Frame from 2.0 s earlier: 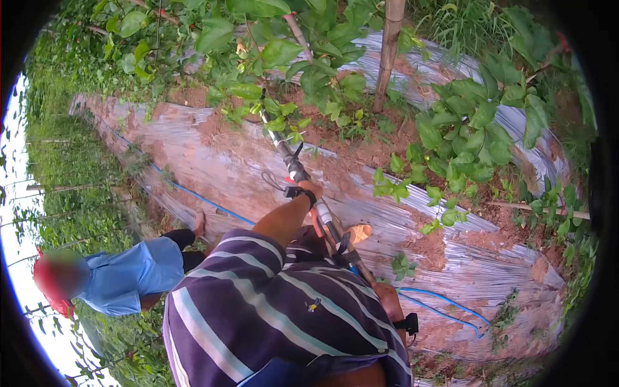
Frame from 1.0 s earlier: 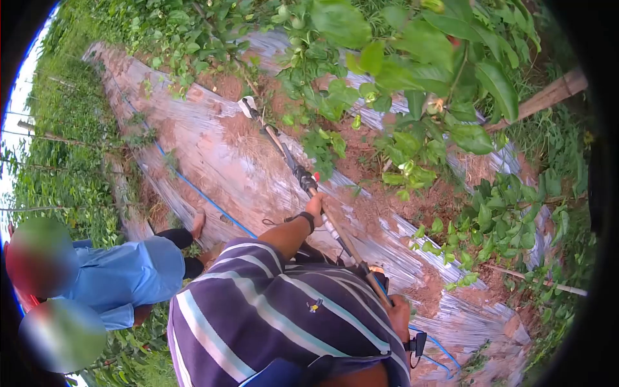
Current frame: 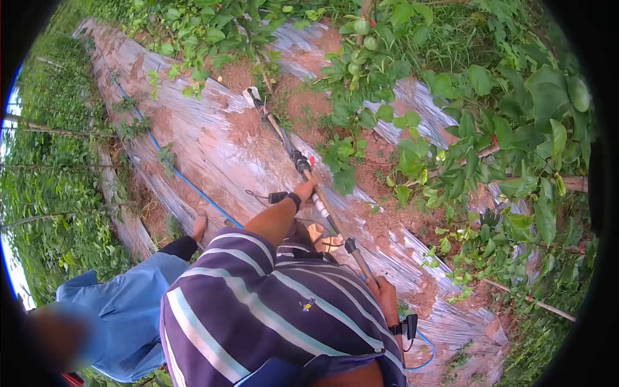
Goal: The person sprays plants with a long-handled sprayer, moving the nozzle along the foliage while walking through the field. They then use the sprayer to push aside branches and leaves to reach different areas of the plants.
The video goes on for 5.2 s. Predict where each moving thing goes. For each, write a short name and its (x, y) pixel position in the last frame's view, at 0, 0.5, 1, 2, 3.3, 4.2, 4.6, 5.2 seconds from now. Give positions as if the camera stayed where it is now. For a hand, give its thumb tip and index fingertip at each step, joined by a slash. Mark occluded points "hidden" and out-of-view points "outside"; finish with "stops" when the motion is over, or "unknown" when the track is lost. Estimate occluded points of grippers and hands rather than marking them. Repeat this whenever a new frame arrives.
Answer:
long-handled sprayer wand with blue hose: (310, 182) (315, 178) (293, 161) (277, 165) (280, 160) (280, 150) (287, 149) (294, 159)
left hand: (316, 180)/(315, 186) (279, 199)/(278, 201) (298, 162)/(302, 171) (287, 164)/(287, 171) (287, 163)/(285, 164) (282, 152)/(281, 160) (265, 173)/(264, 176) (242, 182)/(241, 185)
right hand: (370, 279)/(374, 285) (377, 276)/(380, 284) (358, 277)/(362, 287) (330, 288)/(327, 293) (331, 270)/(327, 279) (333, 260)/(336, 262) (349, 253)/(356, 258) (355, 249)/(358, 257)

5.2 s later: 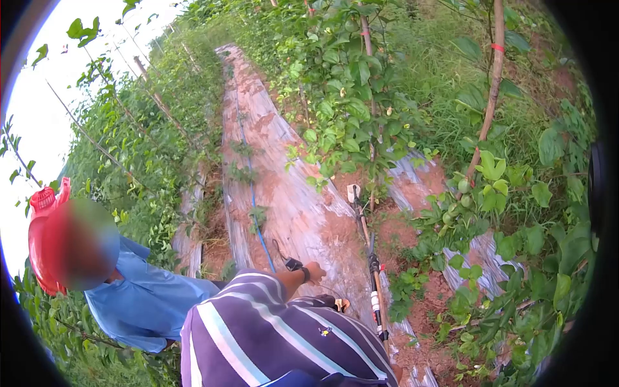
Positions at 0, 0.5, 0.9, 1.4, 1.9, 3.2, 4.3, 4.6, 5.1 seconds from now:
long-handled sprayer wand with blue hose: (375, 276) (367, 260) (359, 254) (357, 257) (353, 268) (355, 254) (355, 257) (356, 260) (359, 265)
left hand: (325, 275)/(322, 277) (341, 265)/(340, 267) (350, 271)/(348, 272) (363, 262)/(364, 267) (354, 279)/(351, 280) (362, 261)/(360, 264) (362, 260)/(358, 262) (362, 264)/(359, 265) (364, 269)/(362, 270)
right hand: (387, 361)/(385, 369) (376, 361)/(375, 367) (364, 356)/(362, 362) (348, 354)/(341, 361) (338, 366)/(334, 370) (343, 350)/(345, 354) (338, 353)/(342, 355) (338, 356)/(341, 358) (344, 361)/(343, 364)

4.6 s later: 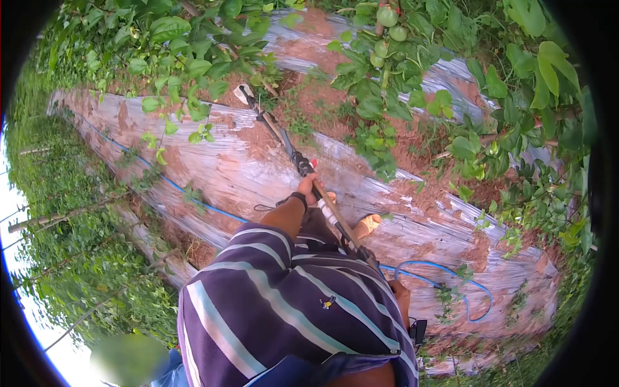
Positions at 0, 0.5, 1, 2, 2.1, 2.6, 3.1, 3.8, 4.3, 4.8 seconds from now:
long-handled sprayer wand with blue hose: (311, 179) (320, 181) (327, 188) (220, 145) (210, 142) (195, 141) (172, 143) (161, 151) (149, 155) (154, 155)
left hand: (319, 172)/(317, 176) (327, 176)/(324, 178) (329, 184)/(322, 185) (237, 142)/(239, 146) (228, 138)/(230, 142) (215, 139)/(216, 141) (193, 141)/(195, 142) (169, 151)/(171, 153) (161, 157)/(163, 160) (164, 163)/(165, 162)
right hand: (384, 287)/(388, 284) (392, 284)/(393, 285) (404, 282)/(401, 291) (308, 213)/(317, 212) (293, 203)/(303, 202) (247, 215)/(255, 215) (181, 222)/(188, 227) (160, 245)/(163, 245) (132, 240)/(134, 243) (148, 245)/(147, 249)

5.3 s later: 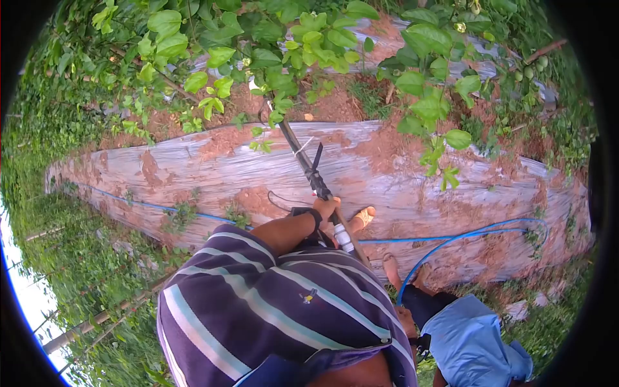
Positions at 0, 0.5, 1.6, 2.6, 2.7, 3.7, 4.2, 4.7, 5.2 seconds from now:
long-handled sprayer wand with blue hose: (328, 201) (322, 187) (314, 192) (314, 196) (315, 196) (337, 194) (335, 185) (323, 191) (322, 191)
left hand: (338, 203)/(337, 203) (335, 183)/(333, 186) (328, 190)/(330, 195) (327, 195)/(332, 199) (328, 196)/(333, 200) (346, 194)/(345, 195) (347, 185)/(345, 187) (338, 191)/(337, 193) (333, 191)/(333, 193)
right hand: (391, 306)/(390, 314) (389, 305)/(395, 308) (371, 311)/(376, 315) (371, 308)/(374, 316) (372, 309)/(374, 317) (407, 291)/(407, 300) (406, 296)/(412, 302) (389, 302)/(395, 307) (387, 305)/(391, 311)

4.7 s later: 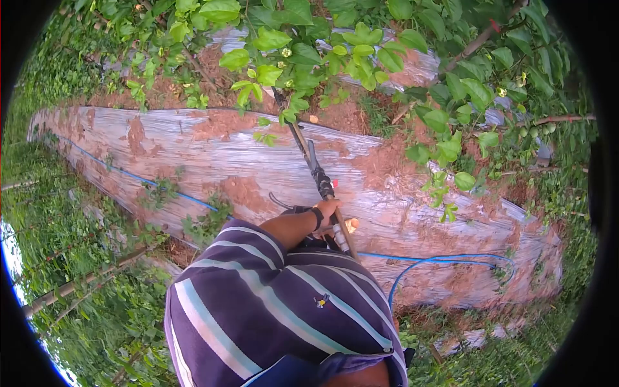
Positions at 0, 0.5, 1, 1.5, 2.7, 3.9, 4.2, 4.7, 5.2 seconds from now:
long-handled sprayer wand with blue hose: (330, 200) (329, 200) (331, 201) (332, 207) (344, 209) (235, 179) (229, 183) (217, 164) (222, 172)
left hand: (341, 202)/(339, 204) (338, 202)/(337, 204) (338, 201)/(339, 203) (339, 205)/(340, 209) (351, 209)/(350, 209) (242, 169)/(242, 171) (235, 170)/(236, 172) (229, 164)/(229, 165) (234, 171)/(233, 172)
right hand: (379, 315)/(383, 320) (377, 317)/(380, 323) (379, 316)/(381, 323) (378, 317)/(379, 325) (411, 302)/(413, 306) (276, 271)/(287, 274) (260, 272)/(274, 279) (257, 263)/(268, 270) (266, 272)/(275, 276)

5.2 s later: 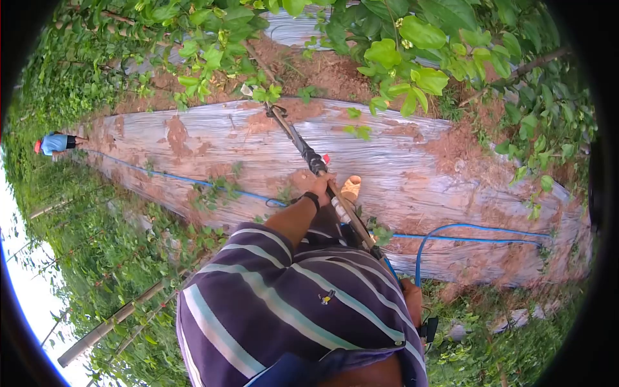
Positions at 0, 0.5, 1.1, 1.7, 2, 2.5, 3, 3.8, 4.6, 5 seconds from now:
long-handled sprayer wand with blue hose: (326, 179) (332, 192) (334, 206) (339, 197) (333, 186) (327, 181) (332, 184) (340, 195) (325, 195) (339, 189)
left hand: (334, 174)/(332, 175) (336, 185)/(337, 185) (331, 194)/(325, 192) (345, 191)/(343, 191) (341, 180)/(339, 184) (336, 178)/(336, 180) (336, 178)/(336, 179) (333, 179)/(335, 179) (328, 186)/(321, 185) (344, 181)/(342, 183)
right hand: (394, 285)/(400, 286) (389, 291)/(390, 293) (397, 295)/(397, 301) (403, 295)/(409, 292) (400, 290)/(405, 286) (396, 285)/(400, 279) (398, 285)/(399, 281) (396, 288)/(398, 285) (392, 287)/(388, 293) (402, 289)/(406, 290)

